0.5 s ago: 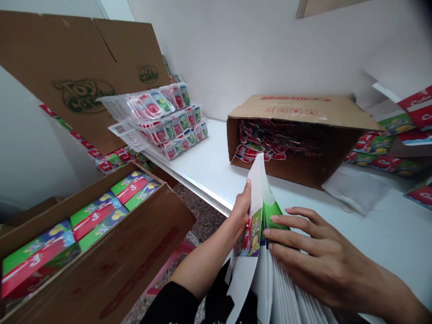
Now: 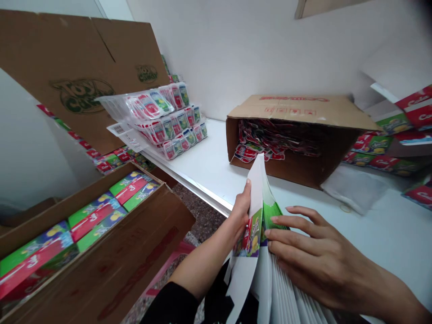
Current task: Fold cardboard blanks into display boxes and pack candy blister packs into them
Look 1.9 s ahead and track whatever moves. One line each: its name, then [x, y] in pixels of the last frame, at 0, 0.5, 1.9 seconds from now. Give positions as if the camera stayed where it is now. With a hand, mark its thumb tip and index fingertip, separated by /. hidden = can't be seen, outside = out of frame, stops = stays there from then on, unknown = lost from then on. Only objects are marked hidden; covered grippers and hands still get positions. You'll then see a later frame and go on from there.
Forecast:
Cola and Sprite printed display box: [252, 232] [259, 232] [247, 203]
right hand: [284, 260]/[266, 251] [278, 262]/[272, 252] [273, 197]/[266, 191]

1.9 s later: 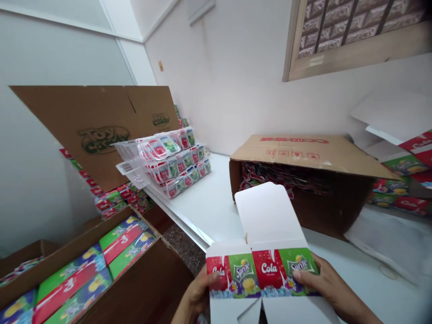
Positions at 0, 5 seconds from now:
Cola and Sprite printed display box: [262, 270] [234, 212]
left hand: [222, 270]/[228, 254] [259, 273]/[260, 266]
right hand: [294, 265]/[283, 250] [307, 219]/[298, 215]

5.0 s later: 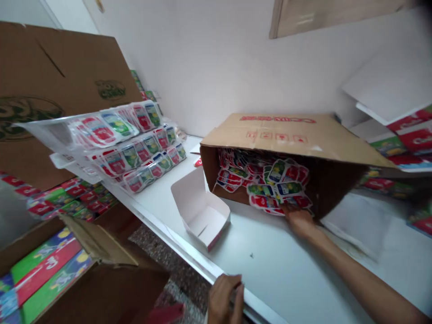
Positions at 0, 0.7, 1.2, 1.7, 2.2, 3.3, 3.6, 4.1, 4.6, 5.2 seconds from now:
bunch of candy blister packs: [278, 203] [291, 259] [290, 279] [289, 293] [284, 301] [293, 290] [292, 281] [295, 294] [291, 288] [290, 290]
left hand: [236, 287]/[237, 278] [272, 273]/[289, 260] [278, 284]/[280, 279] [283, 292]/[277, 270] [284, 308]/[281, 300] [285, 292]/[283, 282] [285, 284]/[273, 252] [290, 295]/[285, 283] [284, 289]/[278, 274] [285, 294]/[280, 284]
right hand: [288, 211]/[279, 207] [300, 270]/[297, 237] [296, 245]/[296, 227] [314, 310]/[296, 308] [306, 267]/[293, 254] [318, 279]/[301, 269] [325, 318]/[297, 270] [304, 230]/[298, 215] [309, 283]/[293, 280] [298, 212]/[299, 205]

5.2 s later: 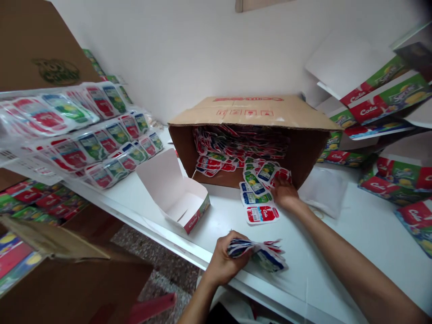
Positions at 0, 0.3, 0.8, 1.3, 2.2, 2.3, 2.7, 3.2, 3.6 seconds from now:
bunch of candy blister packs: [258, 251] [258, 253] [259, 253] [260, 252] [261, 259] stops
left hand: [253, 256]/[249, 248] [252, 254]/[249, 247] [256, 257]/[251, 243] [255, 258]/[246, 236] [256, 266]/[242, 229] [258, 269]/[247, 232] [258, 269]/[255, 248] [258, 267]/[251, 248] [258, 269]/[249, 237]
right hand: [270, 187]/[271, 181] [272, 207]/[269, 207] [281, 196]/[273, 189] [274, 238]/[262, 242] [260, 233]/[254, 242] [260, 223]/[251, 216] [268, 216]/[260, 216] [269, 231]/[258, 229] [254, 218]/[253, 201]

